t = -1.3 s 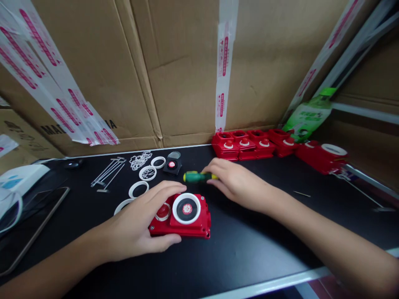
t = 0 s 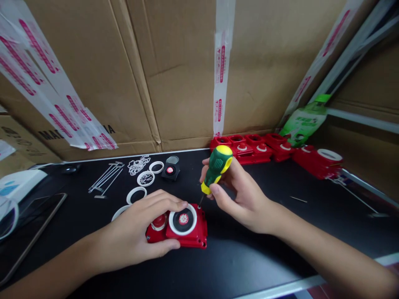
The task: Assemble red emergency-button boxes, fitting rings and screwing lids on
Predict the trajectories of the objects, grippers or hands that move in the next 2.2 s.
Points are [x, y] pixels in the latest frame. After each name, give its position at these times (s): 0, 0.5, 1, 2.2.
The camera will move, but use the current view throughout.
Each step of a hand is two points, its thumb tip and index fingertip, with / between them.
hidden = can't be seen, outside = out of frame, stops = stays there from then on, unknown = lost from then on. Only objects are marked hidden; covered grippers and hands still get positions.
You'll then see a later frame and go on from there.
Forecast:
green and yellow screwdriver: [215, 170] [212, 177] [199, 178] [200, 169]
right hand: [209, 188]/[207, 174] [204, 198]/[208, 191] [198, 201]/[190, 191] [192, 205]/[196, 199]

